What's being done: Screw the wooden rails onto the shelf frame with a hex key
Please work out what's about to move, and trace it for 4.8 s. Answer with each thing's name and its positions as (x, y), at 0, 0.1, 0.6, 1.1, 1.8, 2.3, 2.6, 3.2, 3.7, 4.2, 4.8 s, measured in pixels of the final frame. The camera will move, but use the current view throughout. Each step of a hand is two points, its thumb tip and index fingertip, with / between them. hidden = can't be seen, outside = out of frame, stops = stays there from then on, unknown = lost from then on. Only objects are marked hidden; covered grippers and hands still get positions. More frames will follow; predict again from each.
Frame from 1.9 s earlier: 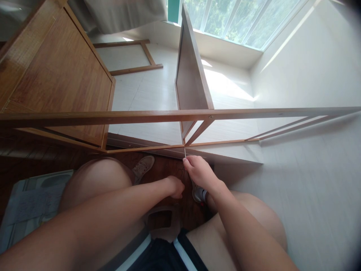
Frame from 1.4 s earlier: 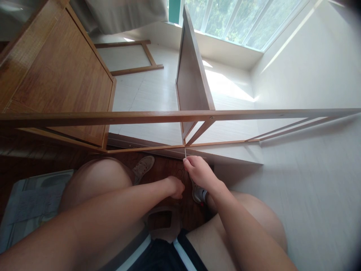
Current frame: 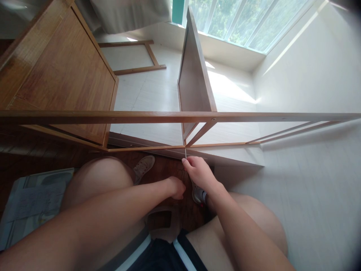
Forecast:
left hand: (183, 200)/(180, 195) (183, 200)/(180, 195) (182, 200)/(180, 195) (183, 200)/(181, 194) (183, 200)/(181, 195) (183, 200)/(181, 195) (183, 200)/(181, 195) (183, 200)/(181, 196) (182, 201)/(182, 197) (193, 185)/(189, 184) (188, 165)/(186, 173)
right hand: (184, 160)/(189, 171) (184, 159)/(189, 171) (185, 159)/(188, 171) (185, 159)/(186, 171) (184, 157)/(187, 169) (184, 157)/(187, 169) (184, 157)/(188, 169) (184, 156)/(187, 168) (183, 156)/(187, 168) (185, 153)/(190, 166) (185, 153)/(190, 162)

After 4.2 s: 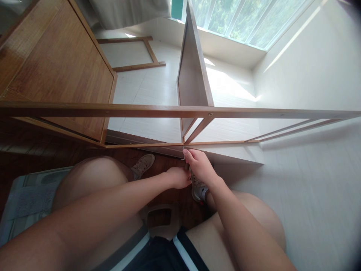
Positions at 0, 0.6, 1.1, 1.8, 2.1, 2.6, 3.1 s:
left hand: (192, 183)/(189, 182) (187, 162)/(185, 170) (185, 158)/(181, 167) stops

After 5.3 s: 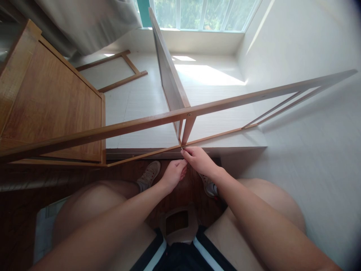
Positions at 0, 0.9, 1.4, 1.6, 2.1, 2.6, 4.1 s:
left hand: (189, 159)/(182, 171) (190, 158)/(179, 168) (189, 161)/(177, 169) (181, 165)/(166, 169) (174, 143)/(172, 146) (178, 144)/(175, 148) (178, 147)/(177, 147)
right hand: (182, 152)/(189, 160) (182, 152)/(189, 159) (182, 152)/(188, 160) (180, 154)/(187, 162) (178, 157)/(184, 163) (184, 159)/(186, 164) (179, 156)/(184, 167)

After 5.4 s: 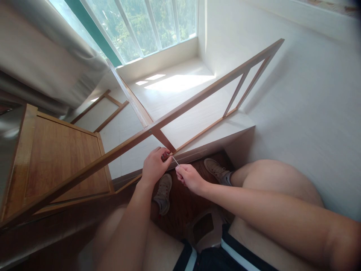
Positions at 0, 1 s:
small metal hex key: (175, 161) (174, 178)
left hand: (170, 157)/(169, 156) (163, 160)/(160, 163)
right hand: (176, 167)/(181, 176) (180, 184)/(185, 191)

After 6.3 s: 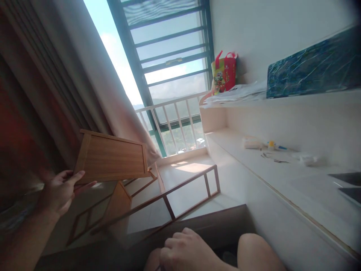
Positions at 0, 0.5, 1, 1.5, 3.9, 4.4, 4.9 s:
small metal hex key: hidden (205, 232) (199, 230) (198, 195) (209, 175) stops
small wooden shelf panel: (112, 157) (171, 151) (189, 160) (188, 168) (198, 164) (197, 167) (190, 164)
left hand: (85, 172)/(80, 174) (160, 146)/(157, 147) (181, 151)/(179, 151) (183, 143)/(180, 139) unknown
right hand: (168, 264)/(173, 261) (211, 232)/(212, 244) (204, 231)/(206, 241) (197, 206)/(200, 201) (207, 175)/(207, 174) (208, 175)/(208, 178) (208, 176)/(208, 180)

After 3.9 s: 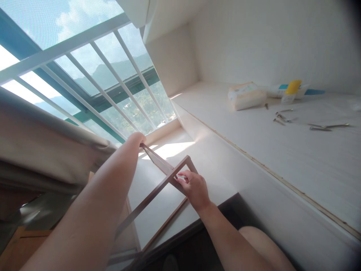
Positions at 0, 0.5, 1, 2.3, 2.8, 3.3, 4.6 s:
small wooden shelf panel: (161, 163) (159, 169) (137, 176) (150, 187) (156, 185) (142, 187) (142, 187)
right hand: (178, 178)/(178, 176) (179, 178)/(181, 185) (179, 181)/(181, 187) unknown

